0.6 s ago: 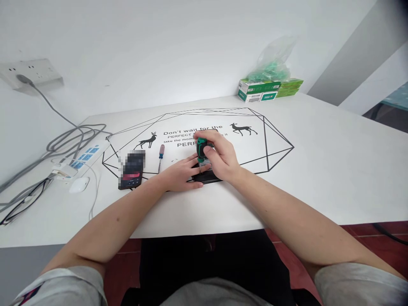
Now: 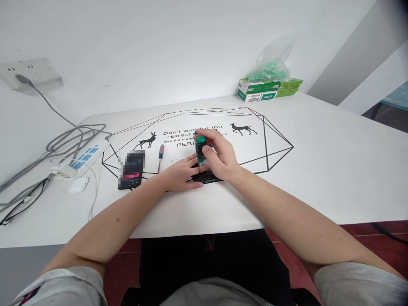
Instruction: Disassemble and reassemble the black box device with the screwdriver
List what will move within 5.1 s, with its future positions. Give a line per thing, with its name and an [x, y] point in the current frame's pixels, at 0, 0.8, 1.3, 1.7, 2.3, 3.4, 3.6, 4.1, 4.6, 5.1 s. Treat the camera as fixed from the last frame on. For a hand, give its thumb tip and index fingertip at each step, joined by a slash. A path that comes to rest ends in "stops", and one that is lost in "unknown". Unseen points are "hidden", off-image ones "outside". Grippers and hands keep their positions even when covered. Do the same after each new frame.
green and black screwdriver: hidden hidden hidden hidden hidden hidden [221, 135] [230, 136] [236, 152] [236, 152]
small screwdriver with red and blue handle: [161, 156] [161, 156] [161, 156] [161, 156] [161, 156] hidden hidden [163, 146] [164, 138] [165, 142]
black box cover with label and metal plate: [207, 173] [207, 173] [207, 173] [207, 173] [207, 173] [207, 173] [207, 173] [207, 173] [207, 173] [200, 168]
black box case shell: [208, 178] [208, 178] [208, 178] [208, 178] [208, 178] [208, 178] [208, 178] [208, 178] [208, 178] [198, 177]
left hand: [202, 186]/[213, 169] [202, 185]/[210, 171] [202, 185]/[210, 171] [201, 185]/[211, 170] [202, 182]/[213, 169] [177, 155]/[178, 159] [174, 155]/[176, 159] [163, 150]/[160, 153] [166, 143]/[163, 142] [169, 136]/[163, 136]
right hand: [205, 146]/[193, 133] [190, 155]/[188, 136] [191, 154]/[188, 137] [194, 153]/[188, 137] [197, 152]/[195, 136] [209, 136]/[217, 120] [212, 133]/[219, 118] [223, 138]/[223, 130] [212, 150]/[215, 141] [202, 185]/[188, 157]

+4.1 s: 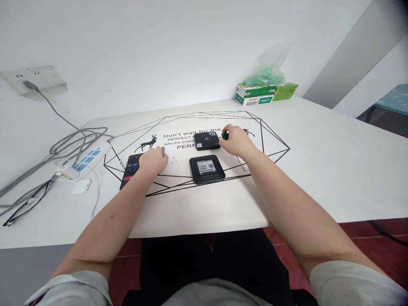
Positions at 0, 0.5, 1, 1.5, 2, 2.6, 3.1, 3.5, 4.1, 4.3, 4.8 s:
green and black screwdriver: [228, 139] [232, 152] stops
small screwdriver with red and blue handle: [164, 149] [164, 141] [166, 144] [171, 146] [172, 146] [174, 146] [174, 146] [174, 146] [175, 146] [168, 151] [171, 154]
black box case shell: [208, 179] [208, 179] [198, 178] stops
left hand: [164, 153]/[161, 155] [166, 145]/[164, 144] [169, 139]/[164, 138] [177, 143]/[169, 143] [178, 144]/[166, 135] [182, 147]/[167, 130] [181, 145]/[166, 130] [183, 146]/[168, 130] [180, 147]/[164, 130] [174, 147]/[156, 138] [178, 150]/[162, 141]
right hand: [222, 141]/[222, 133] [212, 152]/[214, 144] [202, 187]/[188, 159] [201, 187]/[187, 159] [201, 187]/[187, 159] [201, 187]/[187, 159] [201, 187]/[187, 159] [202, 186]/[187, 159] [201, 187]/[187, 159] [201, 187]/[187, 159] [209, 186]/[189, 161]

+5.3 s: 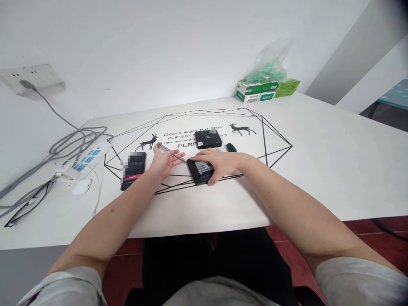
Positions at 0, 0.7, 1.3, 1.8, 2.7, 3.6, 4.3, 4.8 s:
small screwdriver with red and blue handle: [171, 153] [173, 154] [178, 157] [177, 155] [163, 157] stops
black box cover with label and metal plate: [203, 167] [203, 167] [205, 169] [205, 169] [200, 165] [197, 182] [202, 191] [202, 191]
black box case shell: [201, 178] [201, 178] [202, 179] [202, 179] [197, 172] [192, 161] [195, 164] [196, 165]
left hand: [177, 152]/[162, 142] [177, 154]/[164, 144] [183, 156]/[172, 145] [183, 154]/[173, 143] [201, 183]/[199, 154] [188, 174]/[190, 159] [192, 170]/[188, 155] [191, 171]/[187, 146]
right hand: [210, 186]/[189, 161] [211, 185]/[190, 160] [216, 186]/[190, 163] [214, 188]/[190, 162] [203, 179]/[194, 160] [210, 186]/[200, 168] [194, 165]/[192, 162] [188, 162]/[188, 163]

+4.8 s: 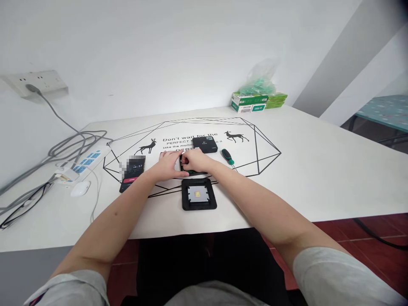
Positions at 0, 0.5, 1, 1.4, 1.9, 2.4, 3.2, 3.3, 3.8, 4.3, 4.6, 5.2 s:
green and black screwdriver: [229, 160] [229, 160] hidden hidden hidden [241, 160] [192, 160] [191, 161] [185, 165] [182, 166] stops
black box case shell: [193, 169] [194, 170] [196, 167] [191, 164] [191, 163] [186, 164] stops
green circuit board: [193, 166] [195, 164] [204, 153] [219, 158] [218, 162] [216, 166] stops
left hand: [188, 175]/[185, 151] [181, 162]/[186, 157] [188, 166]/[188, 152] [187, 175]/[179, 171] [188, 178]/[186, 166] [195, 207]/[188, 193] [192, 203]/[197, 167] [192, 203]/[197, 168] [193, 202]/[198, 168] stops
right hand: [186, 167]/[186, 167] [184, 161]/[184, 161] [203, 146]/[204, 142] [217, 150]/[217, 148] [217, 155]/[221, 151] [230, 157]/[234, 152] [185, 161]/[182, 150] [185, 162]/[181, 150] [180, 165]/[180, 154] [182, 162]/[183, 151] [183, 161]/[184, 149] [182, 161]/[185, 148]

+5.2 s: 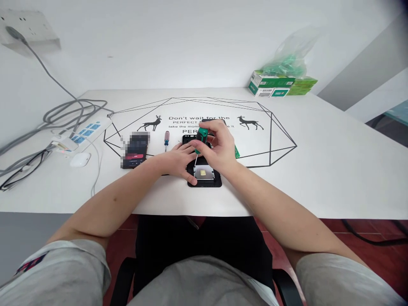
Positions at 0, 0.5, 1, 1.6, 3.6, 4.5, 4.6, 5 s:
left hand: [198, 186]/[205, 153] [198, 185]/[207, 153] [196, 185]/[205, 153] [203, 161]/[203, 153] [192, 173]/[193, 151] stops
right hand: [192, 141]/[196, 127] [189, 137]/[196, 129] [196, 129]/[188, 134] [215, 130]/[206, 133] [202, 132]/[197, 124] [205, 134]/[199, 125] [209, 132]/[197, 126] [208, 129]/[195, 126]

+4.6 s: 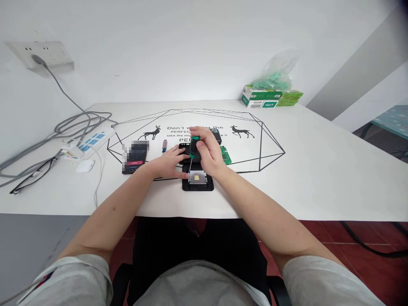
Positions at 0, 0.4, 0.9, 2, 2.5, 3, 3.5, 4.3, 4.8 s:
green and black screwdriver: [194, 150] [190, 150] [195, 147] [194, 147] [199, 142] [202, 139] [204, 140] [193, 153] [194, 153]
right hand: [199, 141]/[190, 136] [199, 138]/[188, 136] [193, 145]/[188, 132] [199, 142]/[192, 131] [195, 139]/[198, 125] [199, 134]/[207, 122] [199, 134]/[208, 123] [187, 154]/[188, 142] [187, 154]/[188, 142]

